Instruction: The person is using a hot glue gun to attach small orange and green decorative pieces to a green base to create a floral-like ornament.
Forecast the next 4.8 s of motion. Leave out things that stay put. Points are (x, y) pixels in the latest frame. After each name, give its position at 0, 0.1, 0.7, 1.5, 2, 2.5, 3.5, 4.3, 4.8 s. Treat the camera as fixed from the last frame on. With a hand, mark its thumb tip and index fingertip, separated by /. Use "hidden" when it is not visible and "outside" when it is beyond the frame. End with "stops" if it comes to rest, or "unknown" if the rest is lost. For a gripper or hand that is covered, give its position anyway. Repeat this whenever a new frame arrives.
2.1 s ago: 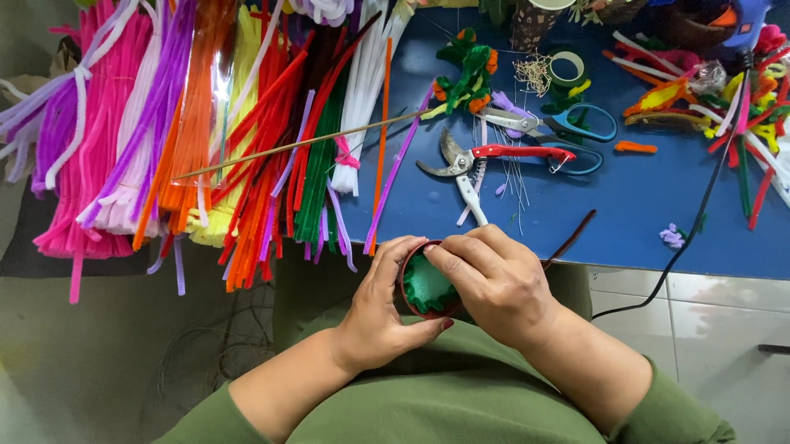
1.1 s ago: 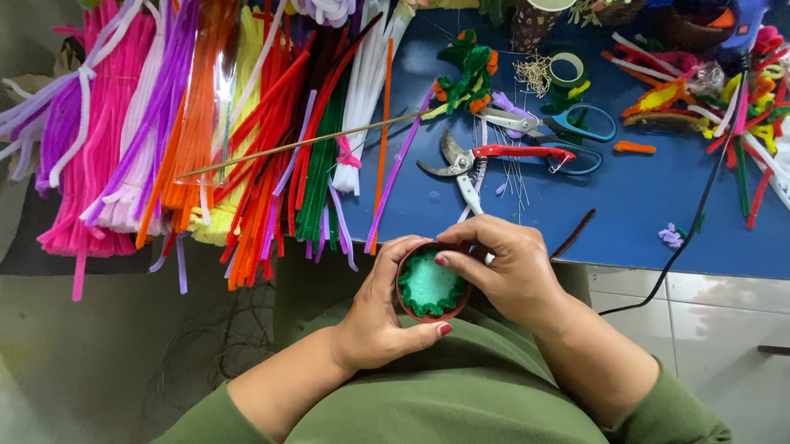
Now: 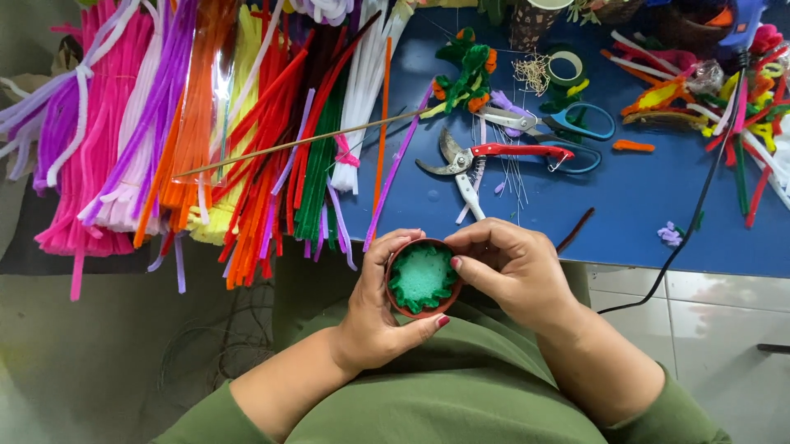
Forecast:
small brown pot with green foam and trim: (423, 279) (423, 279) (418, 278) (414, 269) (414, 271) (423, 284) (411, 282) stops
left hand: (442, 318)/(411, 241) (443, 317)/(410, 241) (440, 314)/(403, 244) (446, 321)/(407, 234) (450, 313)/(413, 234) (442, 322)/(420, 247) (440, 297)/(404, 245) (439, 302)/(398, 250) (438, 302)/(395, 251)
right hand: (454, 261)/(448, 245) (452, 260)/(448, 245) (446, 258)/(441, 246) (440, 264)/(434, 232) (425, 318)/(426, 230) (432, 323)/(419, 234) (446, 285)/(438, 257) (441, 292)/(428, 259) (441, 294)/(428, 259)

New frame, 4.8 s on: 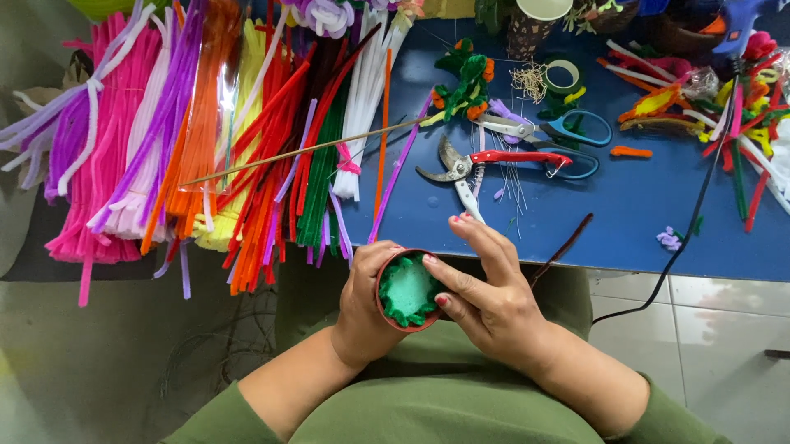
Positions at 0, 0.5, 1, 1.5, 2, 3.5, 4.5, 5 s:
small brown pot with green foam and trim: (410, 291) (410, 289) (409, 289) (409, 277) (426, 241) (426, 204) (428, 206) (423, 210)
orange pipe-cleaner flowers with green leaves: (463, 81) (463, 81) (463, 81) (463, 81) (463, 81) (455, 69) (479, 163) (446, 174)
left hand: (439, 306)/(397, 255) (438, 306)/(393, 253) (431, 300)/(391, 254) (434, 290)/(390, 243) (450, 272)/(403, 212) (443, 241)/(402, 173) (428, 226)/(418, 199) (437, 240)/(413, 193)
right hand: (441, 296)/(428, 262) (436, 309)/(419, 277) (435, 309)/(419, 275) (434, 294)/(415, 264) (423, 282)/(452, 194) (457, 100)/(470, 87) (440, 201)/(447, 196) (446, 195)/(449, 205)

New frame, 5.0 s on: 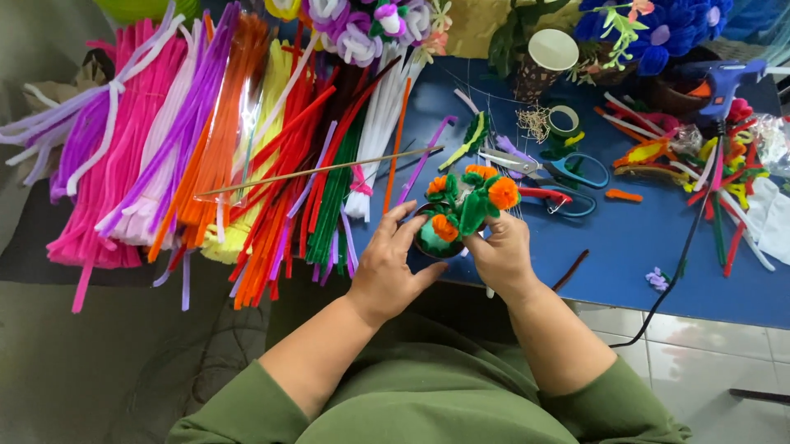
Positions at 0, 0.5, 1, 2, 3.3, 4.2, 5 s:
orange pipe-cleaner flowers with green leaves: (469, 203) (462, 209) (456, 211) (457, 213) (447, 223) (458, 220) (457, 214)
left hand: (447, 264)/(427, 217) (448, 259)/(410, 194) (445, 257)/(407, 195) (445, 259)/(407, 195) (445, 258)/(406, 194) (458, 261)/(428, 196) (458, 268)/(426, 206)
right hand: (458, 222)/(460, 231) (458, 223)/(457, 227) (456, 227)/(461, 227) (454, 229)/(458, 231) (445, 230)/(453, 220) (464, 227)/(468, 225) (457, 221)/(465, 211)

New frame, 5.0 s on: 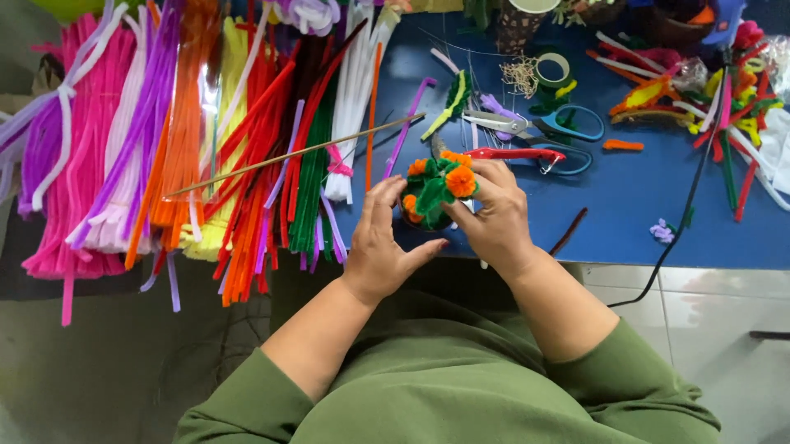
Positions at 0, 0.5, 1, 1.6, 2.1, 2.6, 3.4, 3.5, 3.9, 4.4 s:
small brown pot with green foam and trim: (427, 208) (420, 212) (422, 211) (426, 214) (425, 216) (420, 217) (431, 211) (433, 207) (431, 194) (437, 192)
orange pipe-cleaner flowers with green leaves: (438, 186) (430, 187) (428, 192) (430, 193) (434, 198) (441, 203) (453, 195) (453, 185) (452, 174) (450, 169)
left hand: (446, 242)/(406, 181) (432, 222)/(406, 212) (435, 244)/(392, 186) (438, 238)/(388, 170) (439, 242)/(392, 171) (410, 224)/(395, 180) (413, 228)/(412, 191) (415, 224)/(412, 187) (412, 204)/(407, 170) (411, 203)/(409, 171)
right hand: (441, 193)/(448, 181) (434, 194)/(441, 186) (452, 201)/(460, 168) (465, 213)/(473, 174) (463, 210)/(475, 169) (442, 203)/(445, 181) (453, 185)/(441, 178) (455, 175)/(444, 168) (455, 165)/(443, 158) (466, 157)/(460, 147)

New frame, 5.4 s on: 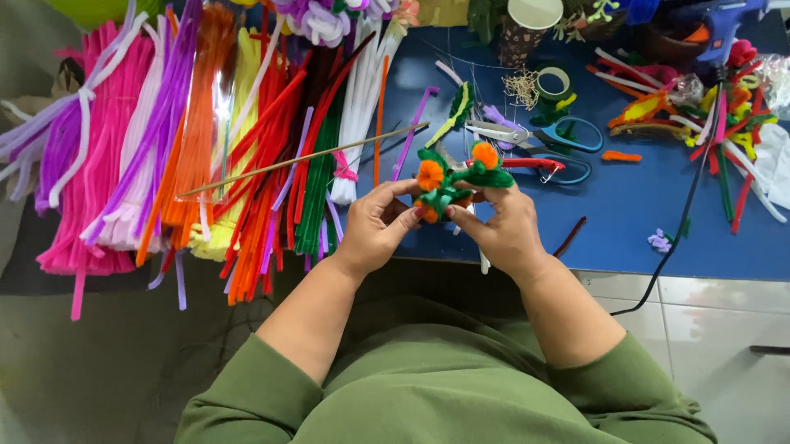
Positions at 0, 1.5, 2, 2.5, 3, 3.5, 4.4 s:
small brown pot with green foam and trim: (439, 203) (417, 195) stops
orange pipe-cleaner flowers with green leaves: (454, 181) (428, 177) (426, 179) (427, 179) (425, 178) (416, 173) (419, 172)
left hand: (421, 208)/(421, 186) (414, 218)/(404, 166) (419, 219)/(402, 172) (425, 216)/(409, 174) (423, 224)/(383, 159) (401, 210)/(372, 160) (425, 213)/(371, 139)
right hand: (450, 209)/(459, 184) (444, 215)/(449, 187) (442, 208)/(448, 181) (438, 198)/(439, 193) (459, 195)/(459, 171) (455, 203)/(449, 183) (452, 214)/(446, 193)

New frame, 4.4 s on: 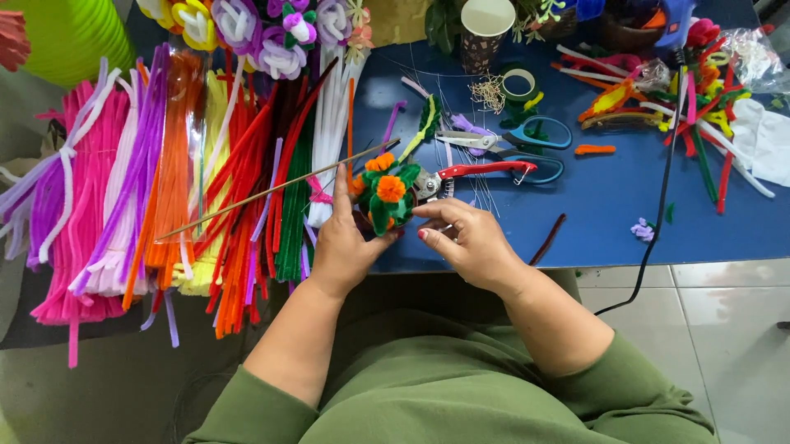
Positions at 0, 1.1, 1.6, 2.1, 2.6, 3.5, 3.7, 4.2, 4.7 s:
small brown pot with green foam and trim: (381, 213) (393, 215) (395, 215) (393, 216) (397, 216) (399, 217) (396, 218) (397, 219) (394, 224)
left hand: (397, 231)/(336, 165) (391, 239)/(342, 178) (386, 234)/(344, 182) (388, 241)/(348, 188) (389, 256)/(381, 228) (391, 252)/(365, 214) (408, 243)/(361, 190) (420, 237)/(365, 177) (417, 242)/(364, 181)
right hand: (422, 230)/(415, 210) (422, 245)/(419, 229) (427, 235)/(428, 217) (420, 226)/(420, 228) (417, 230)/(419, 226) (432, 230)/(430, 227) (433, 234)/(431, 230) (598, 42)/(595, 29) outside

